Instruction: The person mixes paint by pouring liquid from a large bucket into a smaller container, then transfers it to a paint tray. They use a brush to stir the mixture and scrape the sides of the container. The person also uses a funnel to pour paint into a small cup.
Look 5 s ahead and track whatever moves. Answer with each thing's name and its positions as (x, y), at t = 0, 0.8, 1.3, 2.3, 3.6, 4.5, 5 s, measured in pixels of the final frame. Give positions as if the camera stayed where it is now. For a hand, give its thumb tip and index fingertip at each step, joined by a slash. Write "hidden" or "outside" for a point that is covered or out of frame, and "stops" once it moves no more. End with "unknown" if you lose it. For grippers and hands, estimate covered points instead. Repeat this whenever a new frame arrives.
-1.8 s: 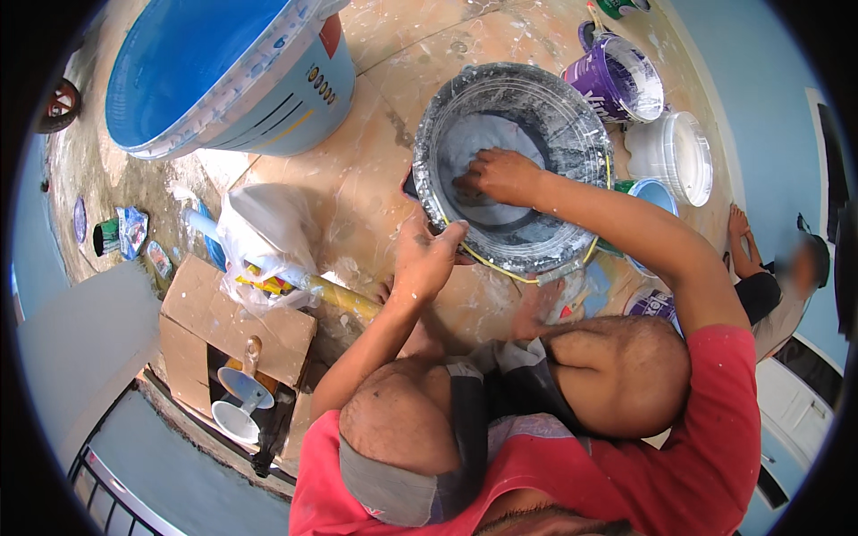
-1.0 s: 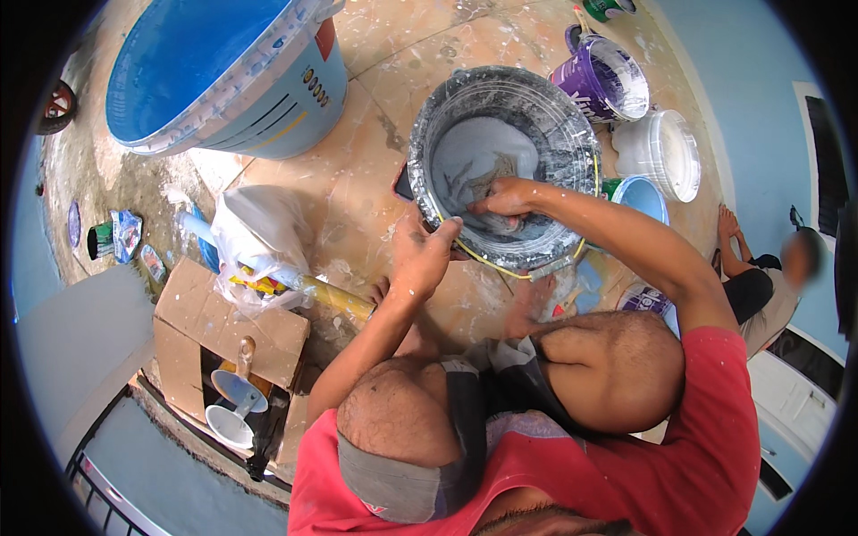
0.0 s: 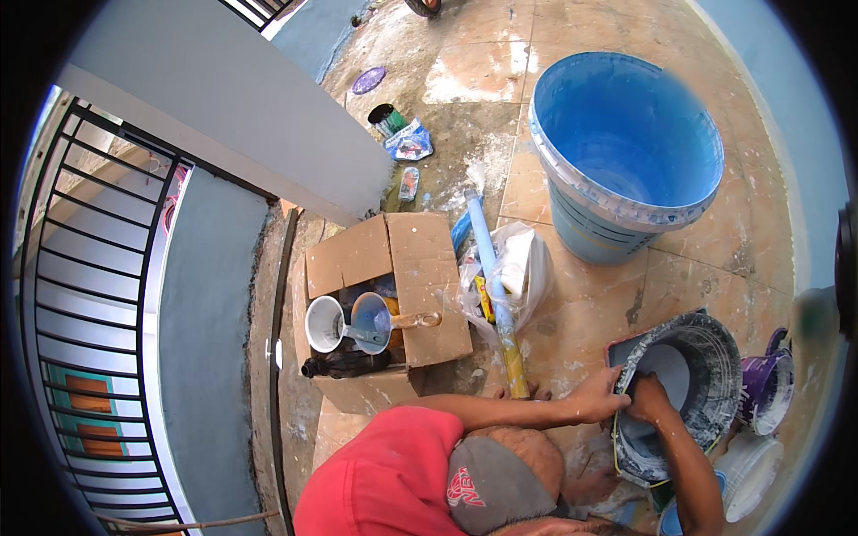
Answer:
grey scrubbing rag: hidden (623, 416) (620, 418) (674, 384) (706, 391) (649, 388) (681, 333)
left hand: (625, 393)/(629, 368) (618, 377)/(625, 351) (625, 379)/(630, 350) (625, 379)/(632, 349) (637, 395)/(643, 374) (640, 396)/(640, 377) (633, 396)/(635, 379)
right hand: (622, 402)/(625, 385) (613, 408)/(609, 399) (611, 399)/(608, 391) (683, 363)/(671, 356) (713, 364)/(715, 372) (644, 390)/(650, 365) (661, 340)/(677, 320)

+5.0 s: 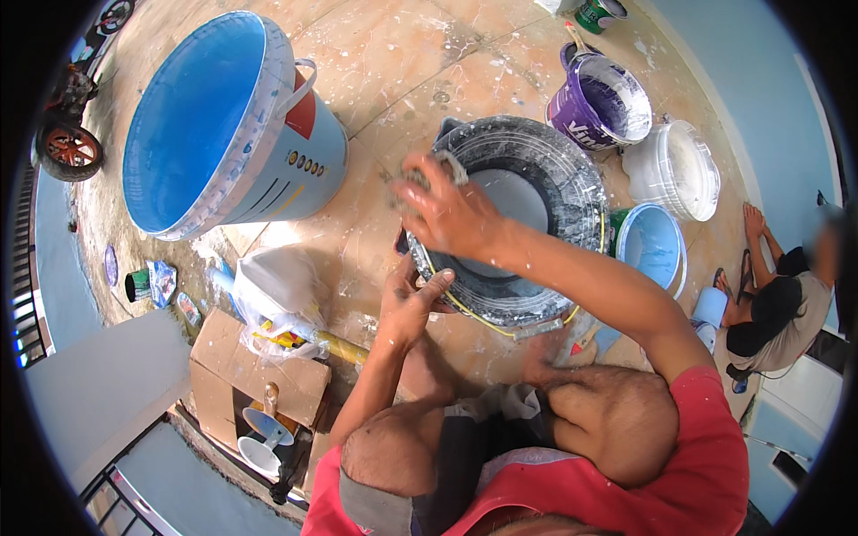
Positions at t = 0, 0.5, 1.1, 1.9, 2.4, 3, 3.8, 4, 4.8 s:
black bucket with yellow handle: (507, 222) (506, 223) (515, 229) (521, 220) (521, 224) (522, 221) (538, 217) stops
grey scrubbing rag: (426, 181) (583, 145) (664, 196) (433, 280) (593, 294) (542, 192) (518, 184) (550, 219) (570, 180)
left hand: (451, 273)/(443, 253) (452, 269)/(446, 245) (463, 327)/(472, 298) (482, 134)/(475, 137) (483, 138)/(474, 133) (481, 138)/(470, 130) (489, 137)/(480, 134) (487, 141)/(477, 139) (496, 142)/(484, 138)
right hand: (415, 207)/(407, 177) (574, 154)/(589, 136) (688, 186)/(678, 169) (444, 302)/(427, 276) (607, 319)/(590, 304) (551, 235)/(541, 221) (531, 213)/(522, 199) (551, 244)/(544, 228) (579, 212)/(574, 200)

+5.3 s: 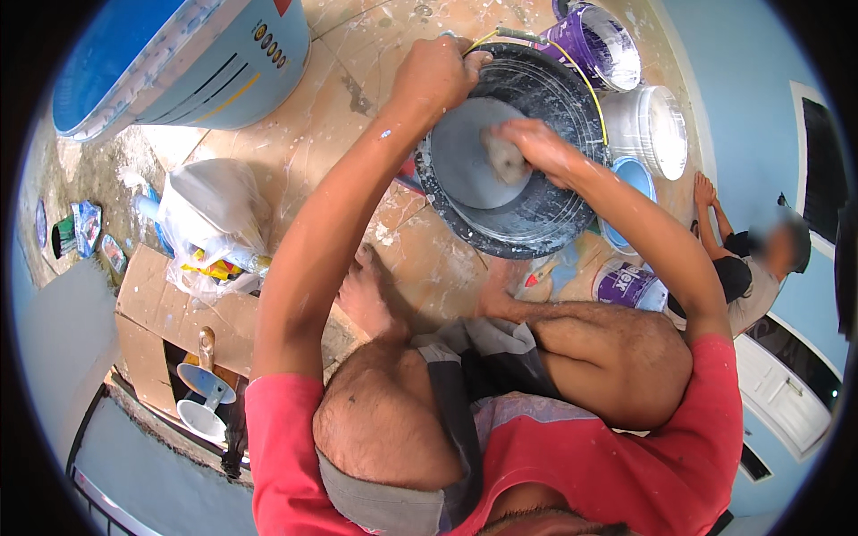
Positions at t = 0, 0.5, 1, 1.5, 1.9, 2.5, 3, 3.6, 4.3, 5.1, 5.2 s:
grey scrubbing rag: (505, 155) (463, 158) (485, 221) (571, 164) (565, 146) (569, 147) (595, 140) (606, 149) (587, 150) (544, 164) (516, 141)
right hand: (493, 136)/(490, 144) (461, 130)/(448, 135) (481, 219)/(474, 207) (567, 172)/(554, 144) (588, 145)/(573, 111) (558, 125)/(563, 109) (620, 138)/(588, 109) (618, 119)/(610, 106) (611, 110)/(596, 121) (518, 146)/(522, 137) (508, 151)/(514, 130)

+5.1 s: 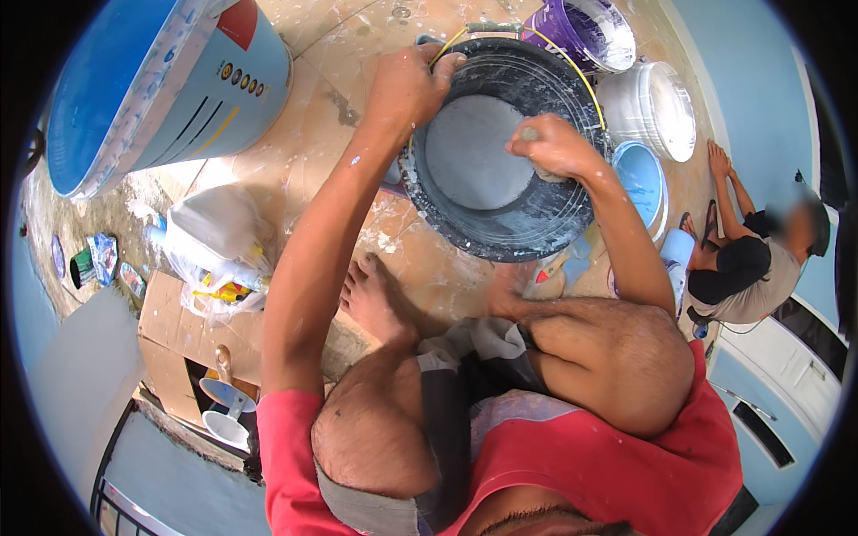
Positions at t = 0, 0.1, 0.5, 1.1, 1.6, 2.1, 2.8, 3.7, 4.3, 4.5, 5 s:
black bucket with yellow handle: (501, 149) (505, 149) (507, 148) (506, 149) (485, 148) (483, 146) (508, 149) (533, 149) (517, 146) (495, 140) (458, 136)
grey scrubbing rag: (542, 157) (512, 135) (523, 159) (653, 142) (648, 304) (560, 303) hidden hidden (593, 302) stops
red plastic scraper: hidden hidden (482, 146) (603, 99) (675, 261) (568, 272) hidden hidden (593, 270) stops
left hand: (460, 57)/(445, 53) (463, 54)/(448, 52) (466, 55)/(449, 53) (451, 54)/(434, 51) (427, 57)/(407, 56) (430, 55)/(411, 66) (441, 88)/(424, 84) (476, 92)/(462, 80) (460, 90)/(447, 83) (434, 86)/(419, 75) (384, 104)/(384, 66)
right hand: (513, 140)/(518, 131) (504, 146)/(510, 123) (506, 158)/(508, 140) (627, 128)/(642, 120) (669, 275)/(664, 272) (572, 285)/(585, 287) (579, 223)/(584, 207) (461, 165)/(464, 127) (468, 195)/(453, 185) (549, 187)/(547, 174) (628, 298)/(636, 292)

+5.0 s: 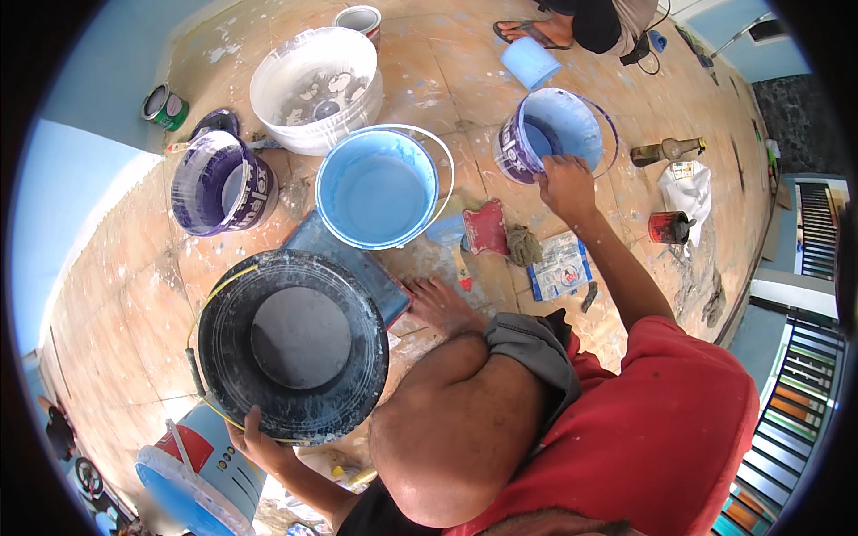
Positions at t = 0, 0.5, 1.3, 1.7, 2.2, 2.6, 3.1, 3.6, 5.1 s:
black bucket with yellow handle: (294, 344) (261, 375) (187, 446) (194, 427) (193, 414) (182, 423) (171, 445) (176, 405) (173, 337)
purple paint pail with light blue interior: (550, 137) (483, 44) (290, 310) (291, 298) (289, 297) (284, 313) (276, 334) stops
left hand: (254, 413)/(234, 394) (244, 458)/(213, 435) (179, 529)/(152, 523) (195, 485)/(194, 494) (209, 473)/(207, 483) (221, 484)/(220, 497) (220, 495)/(224, 514) (224, 468)/(223, 488) (191, 395)/(205, 384)
right hand: (545, 174)/(543, 159) (501, 136)/(484, 122) (339, 344)/(336, 343) (329, 332)/(327, 334) (331, 332)/(327, 333) (323, 355)/(307, 341) (246, 329)/(229, 325) (225, 330)/(209, 330) (247, 252)/(246, 241)

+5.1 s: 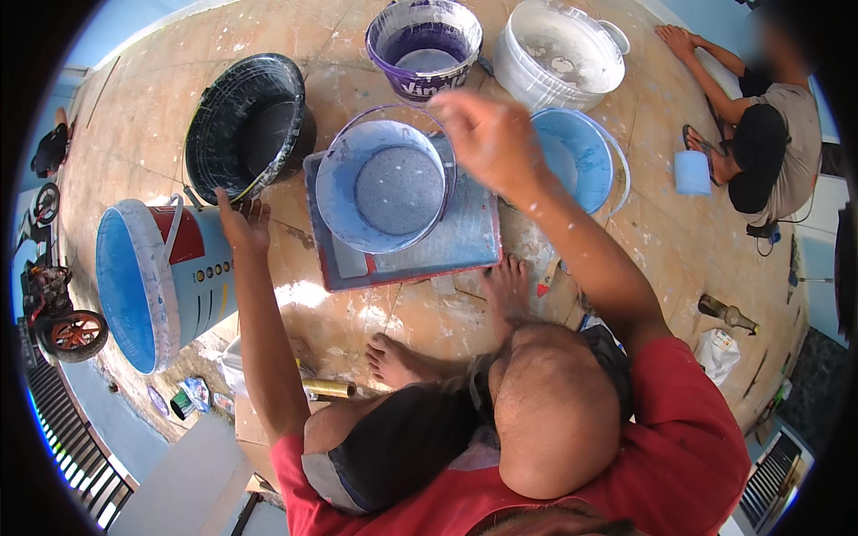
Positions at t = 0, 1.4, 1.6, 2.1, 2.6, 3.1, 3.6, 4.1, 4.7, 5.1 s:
black bucket with yellow handle: (249, 129) (239, 148) stops
purple paint pail with light blue interior: (383, 185) (396, 240) (434, 254) (454, 270) (456, 270) (454, 258) (419, 151) (420, 2) (454, 29) (476, 45)
left hand: (221, 190)/(240, 192) (355, 268)/(366, 272) (383, 257)/(397, 276) (332, 304)/(344, 296) (349, 323)/(359, 314) (345, 319)/(356, 311) (343, 323)/(353, 315) (337, 318)/(346, 310) (236, 318)/(243, 318) (205, 352)/(201, 349)
right hand: (443, 114)/(442, 105) (440, 312)/(447, 272) (451, 325)/(468, 285) (448, 300)/(454, 261) (441, 293)/(447, 251) (402, 249)/(415, 213) (407, 49)/(430, 59) (423, 66)/(449, 42) (475, 68)/(472, 30) (493, 77)/(490, 39)

